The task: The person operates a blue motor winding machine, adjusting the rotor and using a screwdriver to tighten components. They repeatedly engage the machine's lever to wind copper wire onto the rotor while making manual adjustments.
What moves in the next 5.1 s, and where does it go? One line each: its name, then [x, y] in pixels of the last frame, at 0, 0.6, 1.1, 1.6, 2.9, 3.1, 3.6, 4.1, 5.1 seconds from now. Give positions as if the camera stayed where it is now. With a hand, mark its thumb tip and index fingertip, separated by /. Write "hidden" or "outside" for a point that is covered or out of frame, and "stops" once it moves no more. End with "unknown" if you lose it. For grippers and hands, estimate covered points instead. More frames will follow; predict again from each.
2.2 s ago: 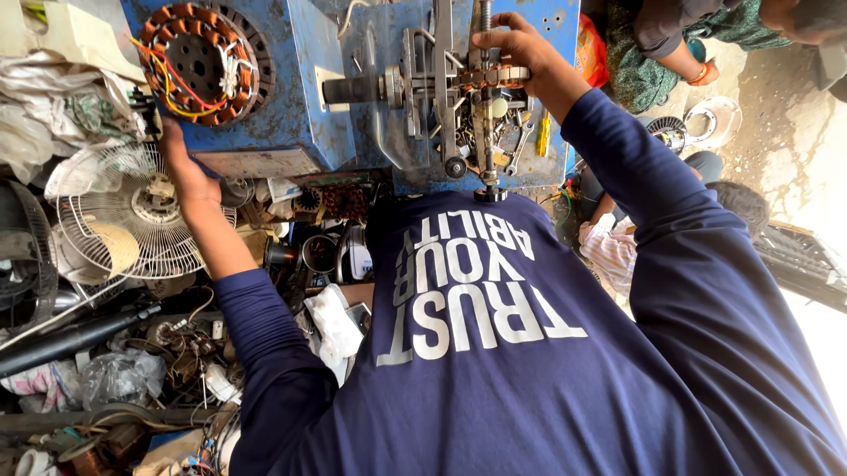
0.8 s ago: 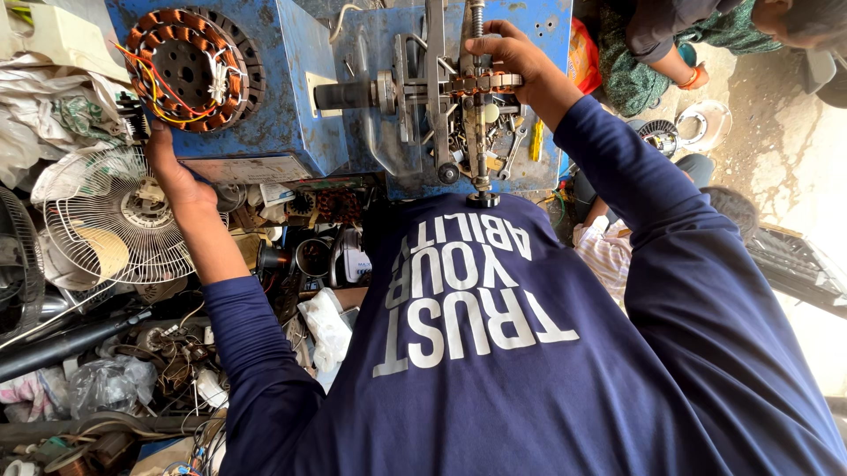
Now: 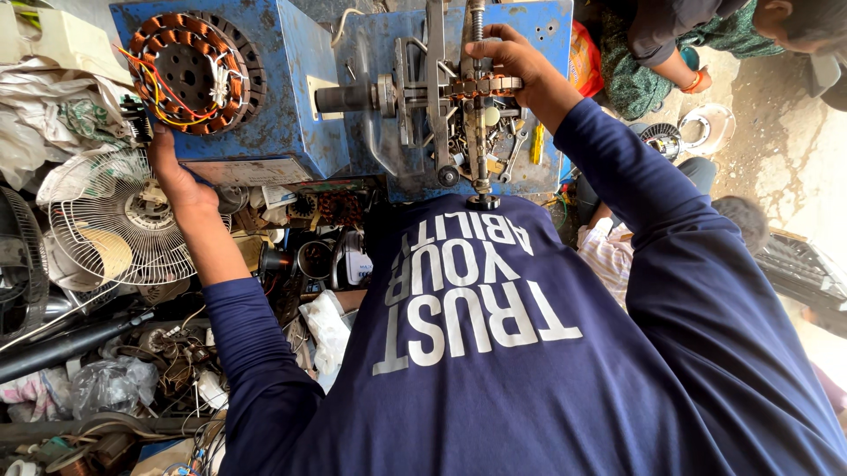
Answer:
copper-wound rotor on a metal shaft: [486, 86] [484, 87] [485, 90] [486, 92] [486, 100] [467, 82] [481, 72] [482, 72] [481, 80]
left hand: [161, 132]/[173, 111] [159, 132]/[171, 113] [156, 131]/[171, 114] [158, 130]/[169, 112] [176, 110]/[172, 91] [203, 84]/[198, 63] [256, 76]/[250, 51] [185, 100]/[184, 70] [152, 128]/[158, 105]
right hand: [472, 51]/[478, 31] [471, 51]/[477, 32] [471, 54]/[478, 33] [473, 55]/[480, 33] [479, 82]/[469, 57] [468, 52]/[469, 34] [491, 36]/[491, 17] [490, 37]/[488, 19] [470, 45]/[477, 25]

